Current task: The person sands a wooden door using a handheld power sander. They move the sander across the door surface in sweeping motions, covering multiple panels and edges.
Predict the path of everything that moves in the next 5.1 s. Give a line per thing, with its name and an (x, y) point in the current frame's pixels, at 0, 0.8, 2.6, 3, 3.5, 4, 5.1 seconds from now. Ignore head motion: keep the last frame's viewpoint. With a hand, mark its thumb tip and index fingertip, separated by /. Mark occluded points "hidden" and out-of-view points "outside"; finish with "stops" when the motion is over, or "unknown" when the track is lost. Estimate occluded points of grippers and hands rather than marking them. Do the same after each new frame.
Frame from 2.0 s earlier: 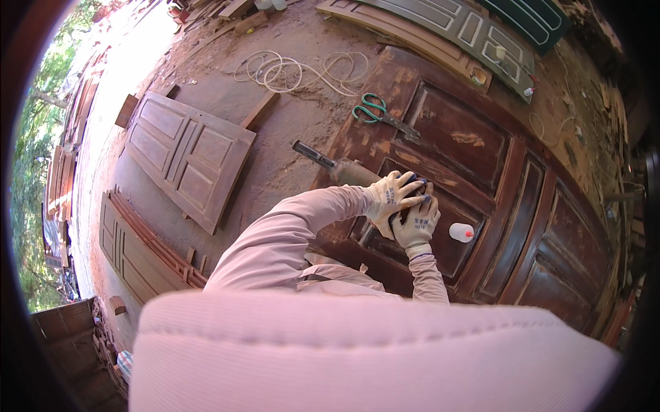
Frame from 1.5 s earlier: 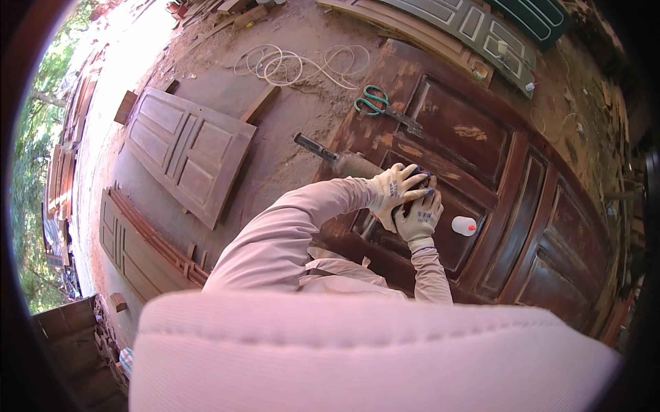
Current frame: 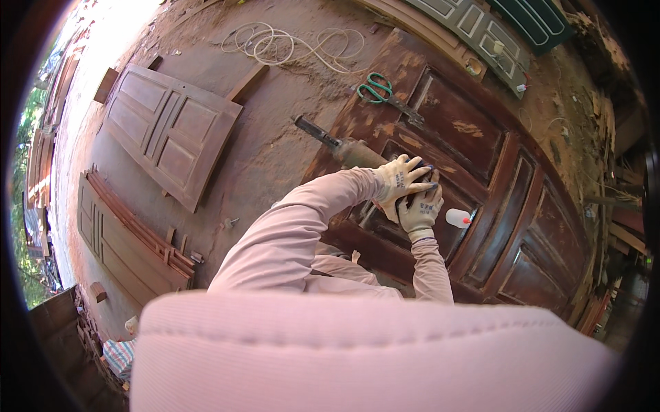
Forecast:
green handheld power sander: (362, 157) (362, 157) (353, 173) (348, 175) (344, 178) (354, 172) (376, 290)
green-handled scissors: (389, 97) (389, 97) (401, 114) (398, 105) (397, 109) (409, 118) (431, 304)
red sandpaper sheet with printed backing: hidden (393, 205) (440, 175) (429, 173) (425, 178) (400, 196) (416, 228)
left hand: (393, 219)/(430, 185) (359, 194)/(384, 164) (395, 202)/(396, 189) (381, 198)/(382, 181) (380, 207)/(382, 190) (391, 206)/(399, 178) (365, 264)/(386, 260)
right hand: (403, 196)/(428, 175) (409, 137)/(410, 132) (417, 117)/(418, 124) (376, 100)/(400, 107) (385, 114)/(400, 120) (411, 110)/(412, 114) (394, 307)/(418, 283)

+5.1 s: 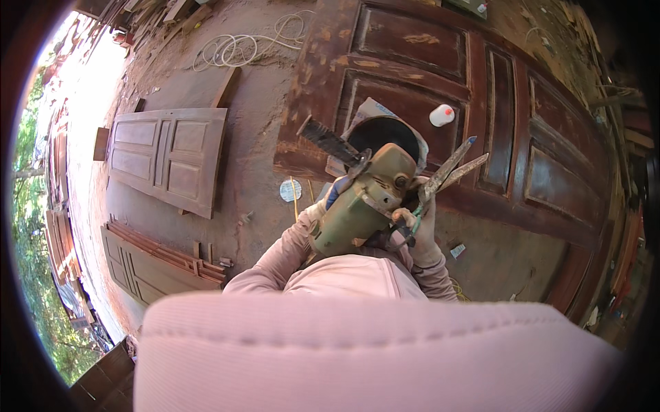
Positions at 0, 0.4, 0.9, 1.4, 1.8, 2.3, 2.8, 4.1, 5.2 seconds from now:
green handheld power sander: (366, 196) (370, 213) (371, 204) (373, 201) (358, 194) (359, 196) (363, 201) (375, 216) (386, 233)
green-handled scissors: (429, 191) (433, 196) (437, 190) (441, 197) (464, 223) (430, 212) (437, 212) (460, 223) (467, 231)
red sandpaper sheet with printed backing: (377, 113) (376, 118) (391, 113) (408, 123) (417, 127) (422, 125) (428, 130) (441, 145) (445, 164)
left hand: (349, 175)/(376, 172) (344, 211)/(358, 194) (337, 156)/(351, 134) (341, 168)/(365, 155) (339, 183)/(362, 181) (345, 182)/(366, 182) (362, 184)/(381, 179) (369, 193)/(386, 177) (378, 206)/(398, 195)
right hand: (393, 212)/(413, 180) (395, 216)/(412, 190) (403, 200)/(417, 181) (412, 204)/(428, 185) (440, 234)/(458, 209) (420, 223)/(420, 207) (430, 221)/(426, 208) (450, 238)/(454, 213) (451, 248)/(467, 220)

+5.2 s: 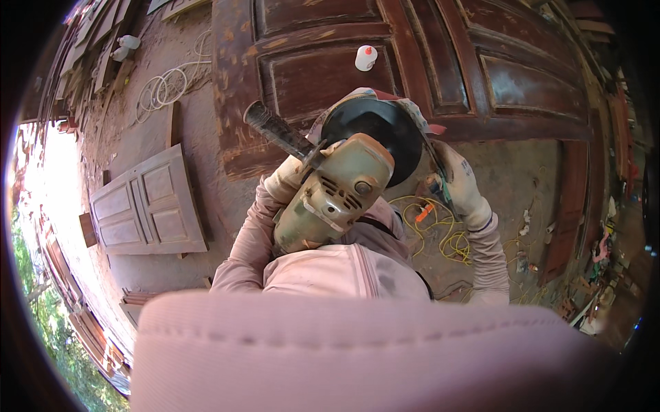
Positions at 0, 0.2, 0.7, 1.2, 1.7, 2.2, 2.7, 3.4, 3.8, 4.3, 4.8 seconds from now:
green handheld power sander: (338, 191) (337, 185) (339, 192) (350, 201) (352, 204) (359, 205) (355, 212) (365, 212) (365, 210) (366, 211) (366, 216)
green-handled scissors: (432, 157) (434, 151) (438, 155) (443, 159) (448, 173) (451, 168) (451, 180) (455, 199) (457, 197) (455, 203) (461, 195)
red sandpaper sheet with printed backing: (371, 95) (371, 89) (375, 95) (379, 109) (361, 113) (374, 110) (394, 118) (412, 134) (412, 132) (413, 132) (416, 139)
left hand: (316, 166)/(337, 147) (321, 155)/(338, 130) (340, 150)/(345, 119) (359, 152)/(363, 122) (347, 150)/(354, 154) (354, 141)/(364, 143) (334, 167)/(346, 157) (371, 163)/(380, 157) (373, 159)/(382, 152) (373, 159)/(383, 150) (367, 161)/(378, 153)
right hand: (419, 180)/(430, 146) (419, 177)/(428, 142) (421, 183)/(437, 157) (429, 186)/(445, 153) (433, 194)/(446, 161) (438, 194)/(450, 164) (441, 207)/(451, 185) (440, 218)/(455, 186) (446, 221)/(452, 184) (442, 226)/(454, 187) (445, 216)/(458, 177)

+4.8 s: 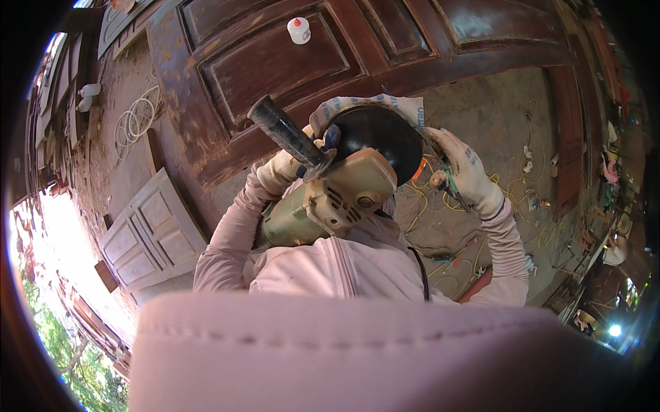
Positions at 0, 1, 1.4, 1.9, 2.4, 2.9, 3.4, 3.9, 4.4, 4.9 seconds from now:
green handheld power sander: (335, 198) (332, 200) (329, 201) (329, 206) (328, 205) (328, 208) (331, 210) (331, 212) (328, 215) (327, 218)
green-handled scissors: (435, 150) (436, 145) (435, 144) (429, 140) (434, 145) (428, 139) (433, 145) stops
red sandpaper sheet with printed backing: (369, 101) (364, 99) (361, 97) (364, 101) (369, 100) (380, 105) (389, 110) (380, 113) (366, 118) (369, 125)
left hand: (319, 139)/(334, 127) (331, 140)/(342, 134) (331, 137)/(344, 122) (341, 136)/(347, 117) (328, 149)/(339, 142) (331, 144)/(343, 121) (334, 151)/(351, 141) (343, 139)/(353, 120) (348, 149)/(360, 134) (348, 150)/(361, 136)
right hand: (422, 178)/(427, 131) (421, 175)/(432, 126) (424, 178)/(431, 126) (421, 175)/(425, 125) (422, 180)/(431, 133) (423, 176)/(434, 126) (430, 182)/(439, 132) (428, 180)/(437, 130) (432, 179)/(440, 130) (436, 191)/(434, 125)

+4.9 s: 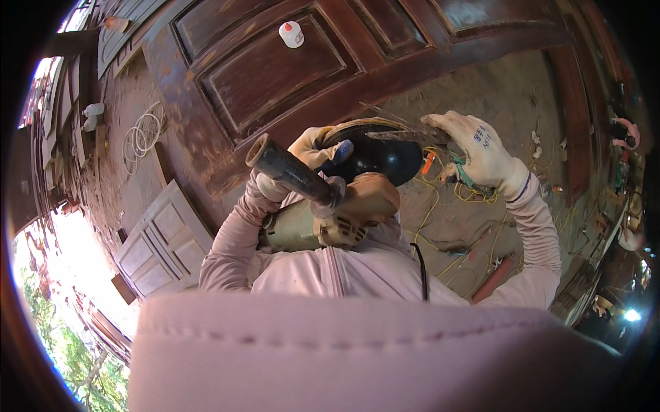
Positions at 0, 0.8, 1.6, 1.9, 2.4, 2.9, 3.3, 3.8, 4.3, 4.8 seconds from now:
green handheld power sander: (332, 218) (330, 218) (321, 218) (318, 207) (284, 167) (276, 198) (212, 234) (264, 285) (247, 327) (217, 342)
green-handled scissors: (428, 137) (430, 136) (428, 136) (421, 67) (383, 61) hidden hidden hidden hidden hidden
yellow power cord: (470, 194) (470, 194) (470, 194) (470, 194) (470, 194) (470, 194) (470, 194) (470, 194) (313, 238) (259, 250)
left hand: (347, 149)/(360, 134) (356, 148)/(370, 136) (351, 153)/(366, 145) (315, 145)/(333, 135) (240, 136)/(251, 129) (216, 207)/(221, 199) (169, 284)/(155, 262) (286, 304)/(280, 294) (262, 327)/(261, 322) (225, 352)/(226, 349)
right hand: (440, 184)/(432, 117) (438, 176)/(434, 122) (434, 160)/(431, 111) (425, 86)/(435, 66) (382, 60)/(390, 44) (300, 176)/(293, 180) (251, 225)/(214, 208) (285, 285)/(263, 276) (249, 341)/(241, 325) (230, 255)/(235, 250)

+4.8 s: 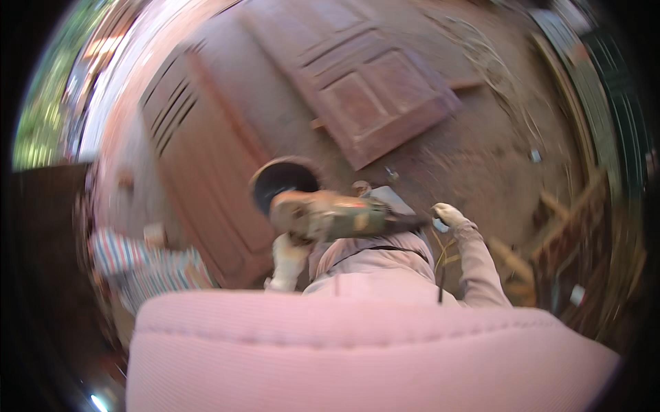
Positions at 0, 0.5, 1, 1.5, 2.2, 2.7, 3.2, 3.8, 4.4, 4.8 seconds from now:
green handheld power sander: (328, 216) (284, 146) (195, 68) (204, 79) (199, 41) (209, 21) (227, 3) (238, 7) (280, 17) (272, 17)
yellow power cord: (441, 247) (397, 174) (340, 115) (361, 127) (286, 48) (279, 41) (274, 44) stops
left hand: (316, 238)/(314, 234) (289, 108)/(292, 108) (187, 81)/(190, 80) (191, 93)/(192, 91) (190, 52)/(192, 54) (200, 29)/(202, 32) (218, 9)/(220, 12) (228, 11)/(229, 14) (271, 22)/(271, 25) (264, 25)/(265, 27)
right hand: (430, 209)/(428, 210) (371, 201)/(381, 189) (307, 90)/(312, 93) (396, 123)/(399, 137) (288, 18)/(287, 26) (275, 19)/(277, 20) (229, 41)/(237, 35) (240, 23)/(250, 16) (288, 25)/(294, 22) (275, 16)/(281, 17)

